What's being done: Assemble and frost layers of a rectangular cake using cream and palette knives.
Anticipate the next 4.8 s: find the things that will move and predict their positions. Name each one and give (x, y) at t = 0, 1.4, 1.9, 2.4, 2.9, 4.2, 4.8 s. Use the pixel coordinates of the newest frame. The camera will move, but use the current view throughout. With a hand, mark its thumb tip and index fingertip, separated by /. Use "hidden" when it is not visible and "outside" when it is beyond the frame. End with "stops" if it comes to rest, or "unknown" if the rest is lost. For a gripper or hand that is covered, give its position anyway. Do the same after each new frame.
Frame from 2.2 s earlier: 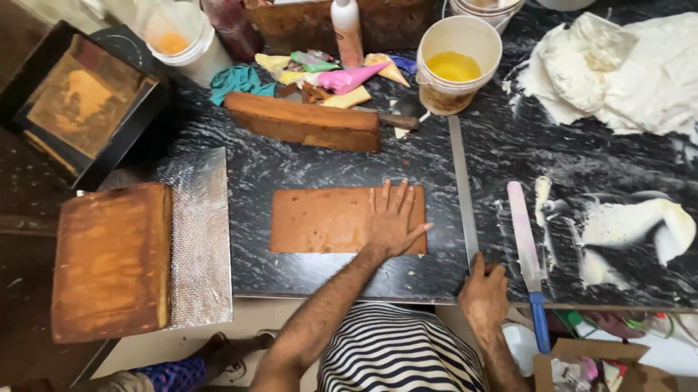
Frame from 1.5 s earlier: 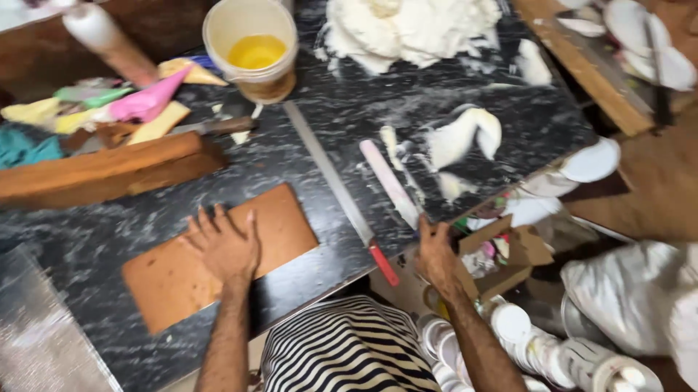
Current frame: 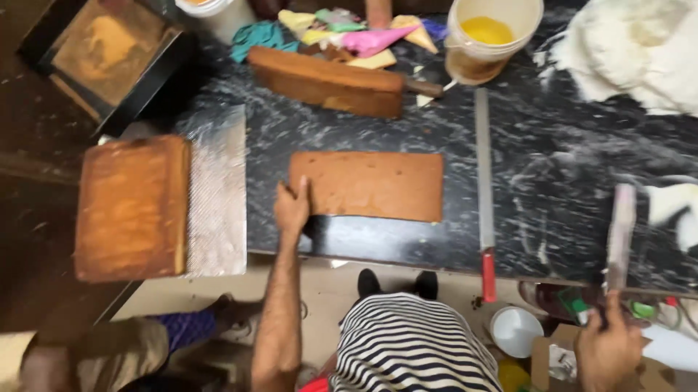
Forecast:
blue-handled palette knife: (616, 272) (492, 265) (444, 228) (431, 213) (432, 240) (447, 198) (572, 204)
left hand: (305, 179)/(280, 181) (325, 175)/(314, 160) (306, 275)/(291, 248) (310, 261)/(298, 237) (308, 262)/(295, 238) (309, 260)/(299, 238) (302, 257)/(290, 233)
right hand: (581, 309)/(601, 294) (489, 296)/(499, 273) (444, 254)/(450, 230) (427, 243)/(434, 220) (432, 274)/(436, 252) (455, 235)/(448, 200) (553, 226)/(556, 189)

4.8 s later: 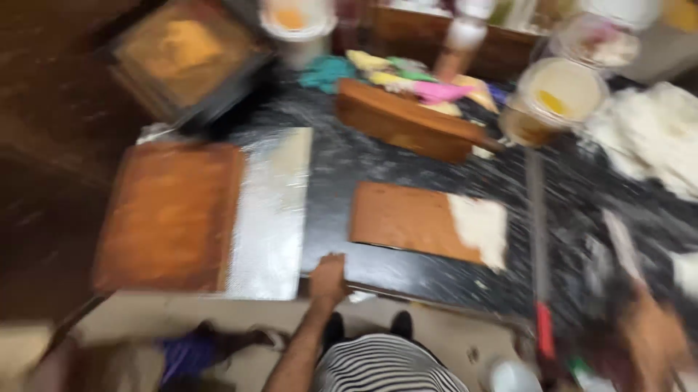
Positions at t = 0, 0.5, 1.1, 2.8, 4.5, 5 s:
thin cake offcut strip: hidden hidden hidden (313, 358) outside outside
left hand: (349, 288)/(341, 261) (341, 286)/(331, 260) (328, 286)/(321, 266) outside unknown
right hand: (616, 290)/(618, 258) (553, 266)/(576, 258) (351, 258)/(350, 253) (316, 356)/(317, 365) outside outside

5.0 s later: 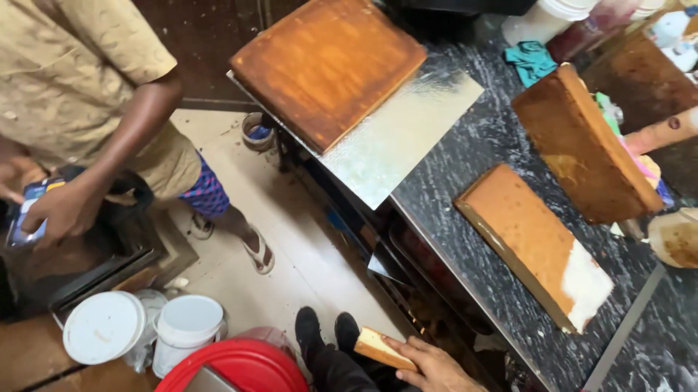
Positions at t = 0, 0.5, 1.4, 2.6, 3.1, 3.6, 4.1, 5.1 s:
thin cake offcut strip: (386, 350) (384, 356) (417, 374) (425, 293) (369, 253) (371, 208) (429, 131) (474, 139)
golden rounded cake strip: hidden hidden hidden hidden hidden (605, 164) (605, 164) (677, 163)
right hand: (400, 374)/(389, 337) (401, 380)/(383, 342) outside/(415, 370) (443, 321)/(441, 277) (391, 281)/(413, 225) (538, 232)/(570, 206) (623, 200)/(623, 192) (643, 179)/(655, 170)

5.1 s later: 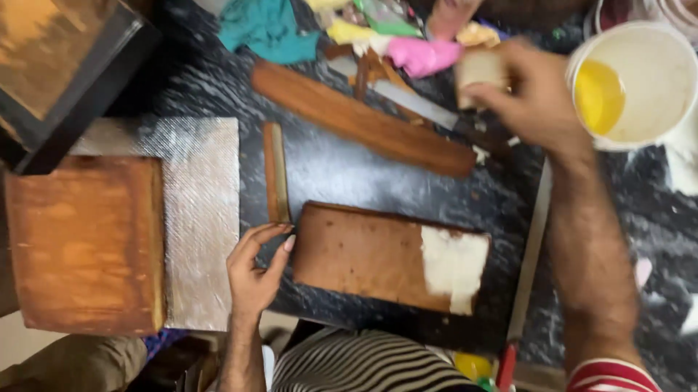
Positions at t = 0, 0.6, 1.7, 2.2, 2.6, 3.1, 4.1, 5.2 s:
long red-handled serrated knife: (529, 272) (529, 272) (529, 272) (529, 272) (529, 272) (529, 272) (551, 277) (576, 293)
golden rounded cake strip: (482, 78) (407, 386) (486, 366) (509, 300) (517, 299) (550, 294) (391, 280) (440, 353)
left hand: (291, 239)/(285, 224) (396, 320)/(431, 325) (477, 335)/(472, 312) (514, 256)/(514, 240) (492, 263)/(495, 239) (519, 254)/(521, 232) (395, 290)/(388, 249) (442, 315)/(442, 296)
right hand: (472, 93)/(484, 56) (417, 390)/(409, 389) (484, 367)/(481, 348) (506, 313)/(519, 293) (529, 307)/(538, 285) (561, 303)/(569, 284) (520, 363)/(546, 341) (469, 382)/(480, 345)

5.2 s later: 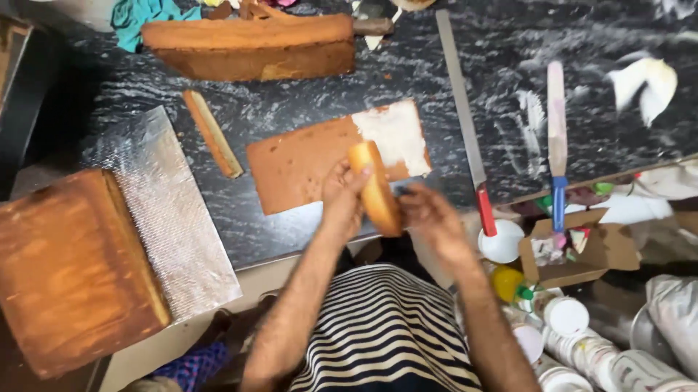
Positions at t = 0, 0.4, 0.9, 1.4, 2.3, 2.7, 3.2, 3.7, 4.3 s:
golden rounded cake strip: (375, 188) (423, 146) (426, 109) (420, 110) (408, 116) (411, 106) (417, 103) (419, 100) (403, 114)
short golden cake piece: hidden hidden hidden hidden hidden hidden hidden (455, 91) (431, 151)
wooden-handled knife: hidden hidden hidden hidden (312, 36) (463, 84) (437, 136) (482, 85) (471, 104)
left hand: (372, 169)/(369, 159) (407, 123)/(400, 107) (394, 123)/(382, 116) (404, 130)/(392, 109) (422, 178)/(388, 122) (435, 166)/(407, 106) (441, 168)/(422, 98) (419, 160)/(398, 95) (364, 186)/(352, 166)
right hand: (418, 212)/(419, 186) (435, 166)/(437, 152) (441, 102)/(446, 81) (429, 109)/(449, 80) (374, 51)/(351, 28) (478, 151)/(482, 141) (447, 206)/(460, 198) (475, 130)/(490, 114) (431, 143)/(434, 127)

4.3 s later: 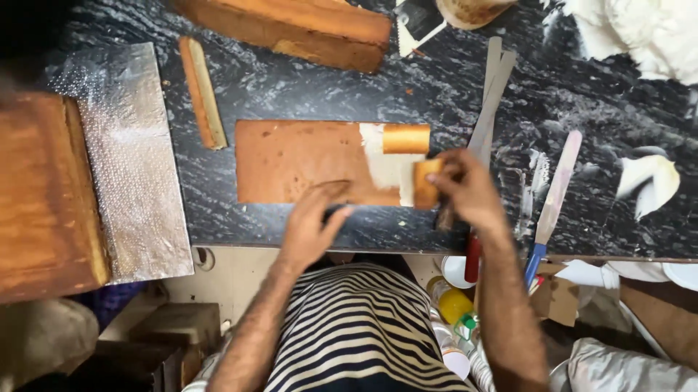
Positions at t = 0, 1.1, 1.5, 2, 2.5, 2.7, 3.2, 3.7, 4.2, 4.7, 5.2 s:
rectangular sponge cake slab: (330, 163) (330, 163) (330, 163) (342, 164) (339, 174) (338, 176) (339, 174) (342, 180) (337, 178) (366, 152) (387, 176)
golden rounded cake strip: (406, 138) (406, 138) (406, 138) (405, 145) (407, 152) (404, 152) (407, 156) (416, 170) (415, 166) hidden hidden
short golden cake piece: (428, 183) (413, 177) (414, 178) (415, 180) (414, 191) (413, 191) (414, 194) (414, 210) (419, 198) hidden hidden
left hand: (347, 209)/(341, 183) (412, 252)/(417, 178) (280, 185)/(234, 158) (264, 166)/(245, 151) (268, 158)/(258, 153) (276, 168)/(268, 150) (279, 158)/(277, 143) (274, 167)/(272, 139) (261, 186)/(258, 151) (283, 209)/(263, 175) (345, 260)/(312, 215)
right hand: (429, 176)/(437, 159) (440, 200)/(450, 172) (391, 191)/(413, 151) (442, 156)/(445, 144) (407, 165)/(412, 148) (405, 166)/(412, 149) (406, 170)/(409, 153) (412, 184)/(418, 165) (414, 178)/(427, 140) (450, 156)/(474, 106) (448, 170)/(466, 151)

